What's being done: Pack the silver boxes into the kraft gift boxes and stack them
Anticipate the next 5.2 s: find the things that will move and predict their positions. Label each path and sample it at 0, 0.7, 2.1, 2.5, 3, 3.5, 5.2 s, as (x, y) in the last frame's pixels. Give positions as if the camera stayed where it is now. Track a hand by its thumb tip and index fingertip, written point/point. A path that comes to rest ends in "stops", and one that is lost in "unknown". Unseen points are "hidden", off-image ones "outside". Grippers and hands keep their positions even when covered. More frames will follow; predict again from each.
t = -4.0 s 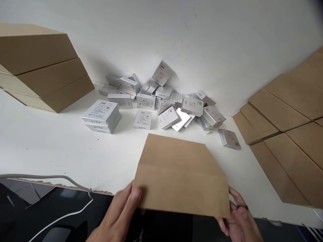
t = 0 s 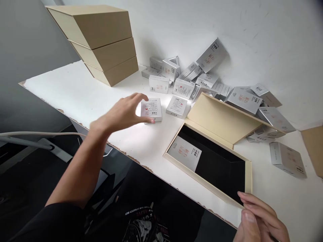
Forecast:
kraft gift box: (209, 155) (214, 158) (213, 154) (213, 154) (220, 156) (223, 154) (207, 160)
small silver box: (151, 109) (187, 126) (184, 152) (184, 152) (184, 152) (184, 152) hidden
small silver box: (154, 120) (154, 120) (156, 108) (153, 99) (192, 150) (214, 171) (214, 171)
left hand: (154, 119)/(146, 102) (190, 141)/(201, 110) (164, 120)/(150, 109) (156, 88)/(143, 79) (185, 165)/(194, 139) (210, 209)/(229, 149) (192, 181)/(203, 157)
right hand: (237, 206)/(240, 212) (240, 206)/(239, 210) (235, 203)/(237, 204) (232, 201)/(234, 203) (233, 205)/(232, 203) (295, 240)/(286, 241) unknown

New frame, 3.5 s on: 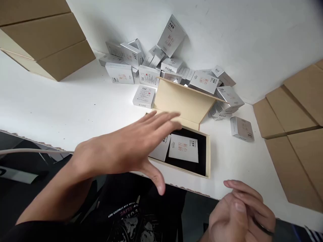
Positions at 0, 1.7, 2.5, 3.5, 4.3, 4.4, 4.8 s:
kraft gift box: (181, 138) (174, 146) (169, 132) (170, 136) (170, 136) (170, 136) (173, 133)
small silver box: (161, 149) hidden hidden (161, 152) (147, 149) stops
small silver box: (144, 96) hidden (209, 124) (186, 157) stops
left hand: (170, 193)/(186, 132) (162, 170)/(172, 144) (165, 168)/(168, 136) (152, 165)/(166, 148) (155, 154)/(153, 133) (131, 83)/(126, 95) (157, 77)/(149, 80)

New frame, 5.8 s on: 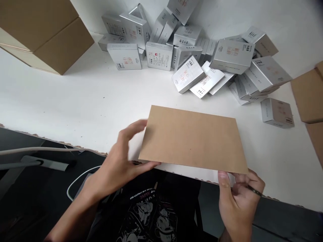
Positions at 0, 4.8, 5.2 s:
kraft gift box: (193, 140) outside outside
small silver box: (125, 56) (107, 54) (60, 99)
left hand: (155, 159)/(146, 131) (113, 67)/(115, 68) (105, 118)/(87, 100)
right hand: (221, 173)/(237, 169) (129, 207)/(129, 205) (127, 218)/(129, 219)

